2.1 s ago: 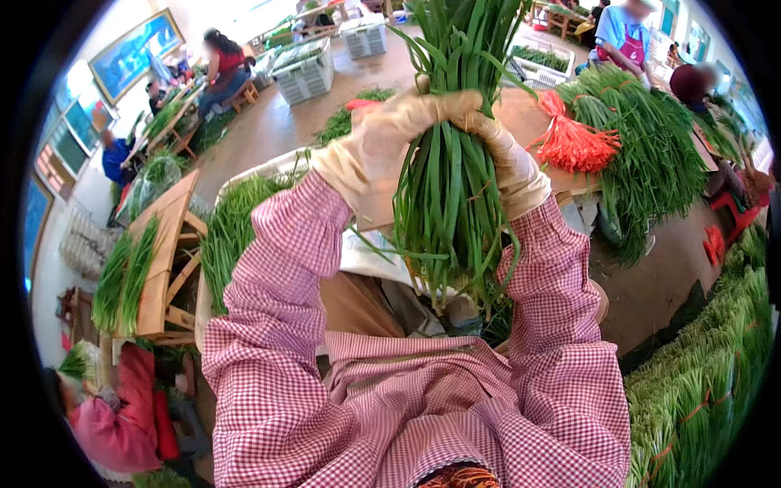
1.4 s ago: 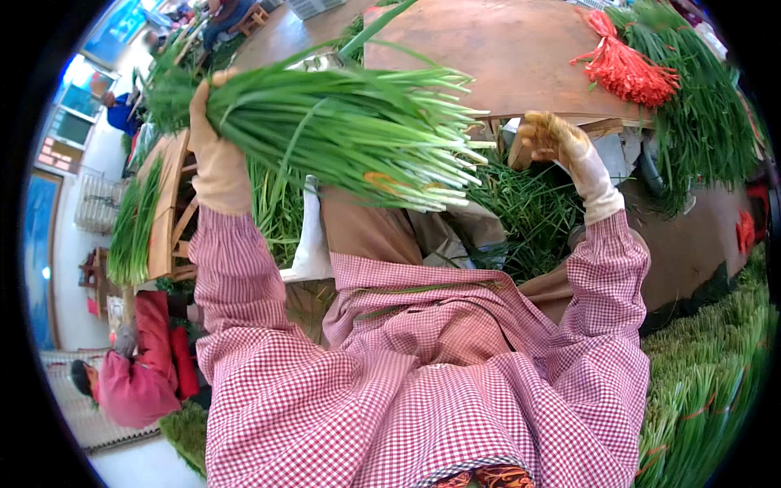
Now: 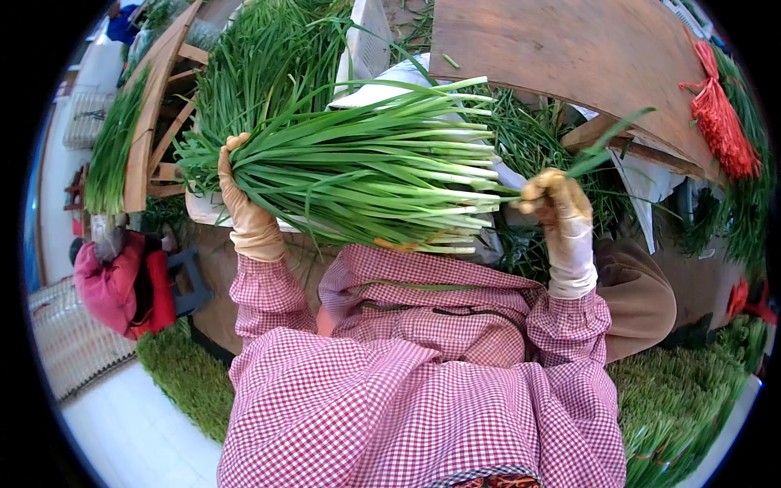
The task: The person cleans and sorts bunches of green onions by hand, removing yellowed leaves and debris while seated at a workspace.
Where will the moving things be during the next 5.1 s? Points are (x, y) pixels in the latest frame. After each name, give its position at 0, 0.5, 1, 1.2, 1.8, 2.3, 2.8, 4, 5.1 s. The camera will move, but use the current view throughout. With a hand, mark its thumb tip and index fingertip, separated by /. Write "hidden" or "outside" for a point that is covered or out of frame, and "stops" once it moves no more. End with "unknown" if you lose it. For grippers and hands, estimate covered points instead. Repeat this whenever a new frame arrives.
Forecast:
bunch of green onions: (348, 168) (345, 173) (341, 174) (331, 163) (323, 20) outside outside outside outside
single green onion leaf: (592, 159) (626, 154) (610, 170) (559, 161) (613, 159) (617, 140) (620, 76) hidden hidden
left hand: (227, 160)/(234, 139) (224, 157)/(234, 140) (220, 149)/(224, 125) (215, 133)/(203, 101) unknown
right hand: (560, 183)/(537, 181) (545, 118)/(530, 109) (531, 141)/(518, 138) (497, 134)/(471, 121) (582, 120)/(553, 108) (584, 104)/(555, 104) (535, 76)/(530, 63) (527, 77)/(514, 62) (547, 104)/(535, 89)

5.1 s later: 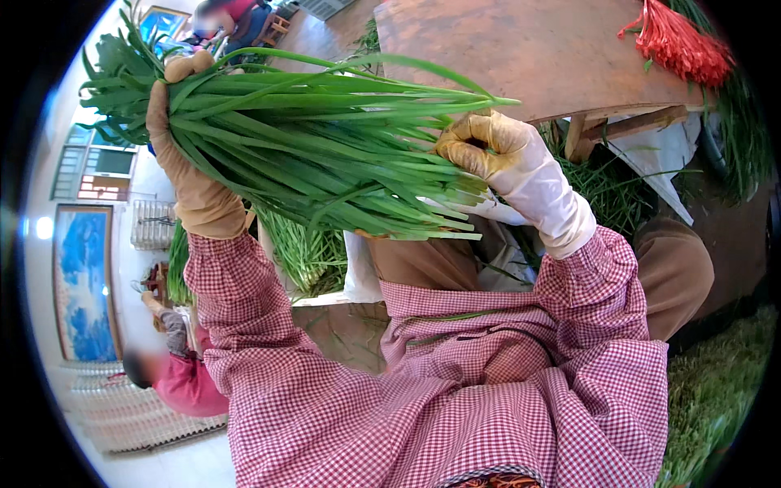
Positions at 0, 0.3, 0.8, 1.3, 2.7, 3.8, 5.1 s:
bunch of green onions: (299, 140) (297, 144) (301, 146) (287, 150) (306, 131) (303, 151) (293, 162)
left hand: (158, 103)/(180, 70) (160, 107)/(183, 71) (169, 116)/(181, 84) (155, 130)/(170, 97) (178, 96)/(195, 65) (167, 113)/(184, 81) (156, 132)/(170, 101)
right hand: (448, 153)/(444, 144) (454, 128)/(444, 127) (601, 29)/(553, 17) (455, 164)/(458, 115) (456, 114)/(452, 105) (432, 126)/(440, 116) (499, 165)/(505, 160)

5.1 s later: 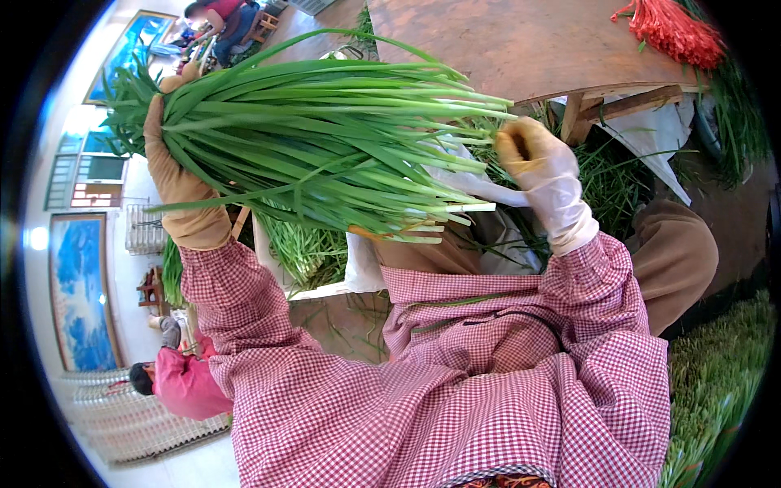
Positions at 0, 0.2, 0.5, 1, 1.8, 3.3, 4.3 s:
bunch of green onions: (295, 140) (298, 146) (306, 142) (302, 126) (312, 114) (313, 123) (298, 60)
left hand: (155, 111)/(170, 80) (159, 119)/(171, 87) (163, 119)/(181, 81) (167, 103)/(171, 72) (166, 98)/(183, 68) (173, 104)/(181, 74) (168, 54)/(170, 39)
right hand: (504, 143)/(510, 139) (552, 188)/(558, 180) (460, 167)/(434, 154) (562, 139)/(549, 142) (466, 133)/(448, 119) (530, 160)/(512, 152) (522, 131)/(517, 132)

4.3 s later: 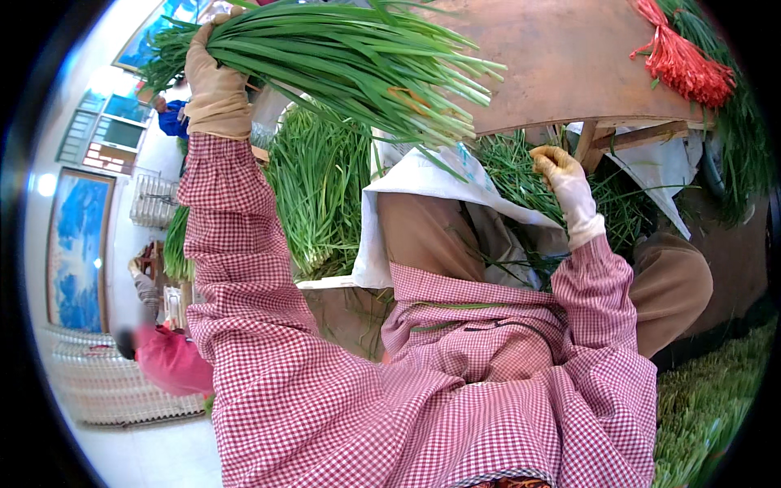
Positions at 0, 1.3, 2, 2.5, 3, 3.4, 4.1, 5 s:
bunch of green onions: (336, 59) (349, 64) (343, 70) (347, 64) (330, 59) (342, 51) (349, 57) (344, 87)
left hand: (216, 28)/(220, 14) outside (214, 25)/(224, 19) (207, 17)/(223, 12) (194, 32)/(204, 22) (218, 17)/(226, 7) (224, 15)/(234, 10) (202, 43)/(217, 32)
right hand: (533, 150)/(528, 152) (449, 117)/(448, 111) (564, 155)/(549, 154) (465, 127)/(445, 127) (469, 167)/(448, 167) (465, 131)/(442, 140) (437, 123)/(449, 114) (483, 150)/(456, 130)

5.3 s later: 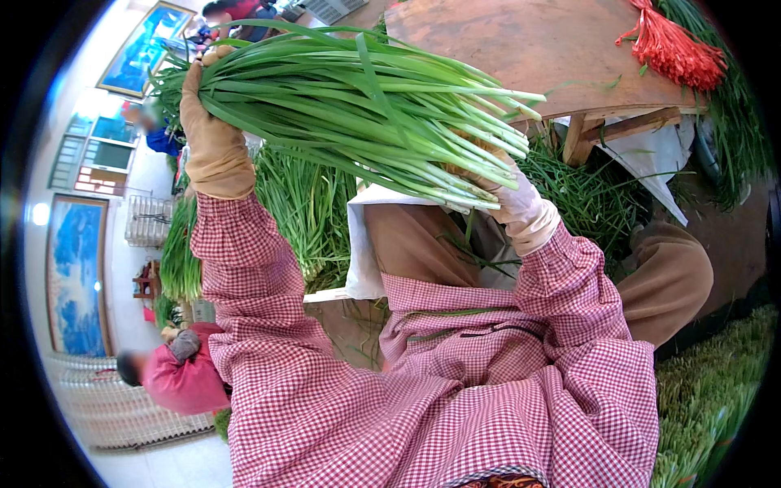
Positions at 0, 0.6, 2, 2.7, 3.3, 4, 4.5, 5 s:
bunch of green onions: (342, 104) (289, 105) (424, 52) (396, 68) (551, 38) (551, 24) (551, 24) (546, 39)
left hand: (197, 73)/(219, 50) (154, 104)/(170, 84) outside outside outside (580, 79)/(583, 37) (549, 88)/(564, 85) (551, 102)/(560, 60)
right hand: (468, 163)/(449, 131) (566, 223)/(575, 212) (627, 55)/(562, 57) (654, 110)/(641, 88) (655, 79)/(630, 81) (621, 95)/(637, 88) (628, 104)/(639, 94) (607, 110)/(604, 76)

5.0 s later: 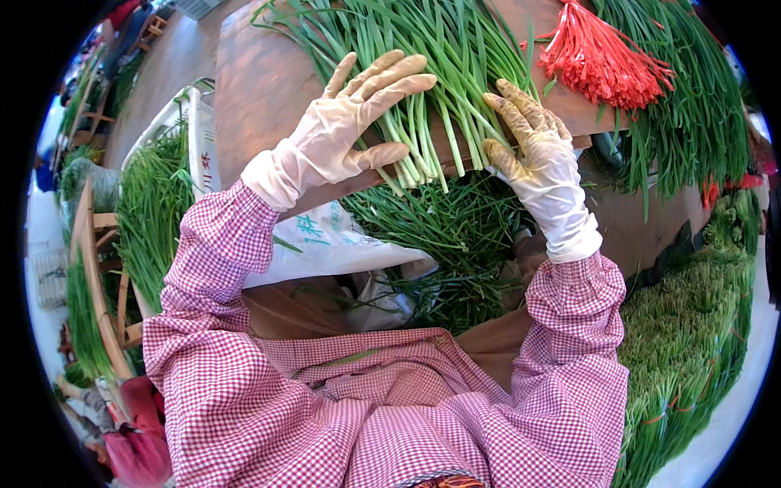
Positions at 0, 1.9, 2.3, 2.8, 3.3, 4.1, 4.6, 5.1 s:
bunch of green onions: (409, 59) (407, 39) (407, 39) (407, 39) (407, 39) (430, 30) (416, 43) (430, 50)
left hand: (408, 148)/(428, 83) (404, 113)/(440, 70) (386, 115)/(394, 62) (388, 122)/(406, 66) (389, 118)/(408, 62) (430, 113)/(430, 52) (372, 93)/(347, 44) (420, 80)/(408, 39)
right hand: (490, 143)/(493, 98) (478, 399)/(478, 390) (433, 205)/(443, 197) (427, 127)/(418, 110) (445, 395)/(443, 388) (509, 124)/(523, 95) (526, 107)/(543, 85) (500, 120)/(509, 94)

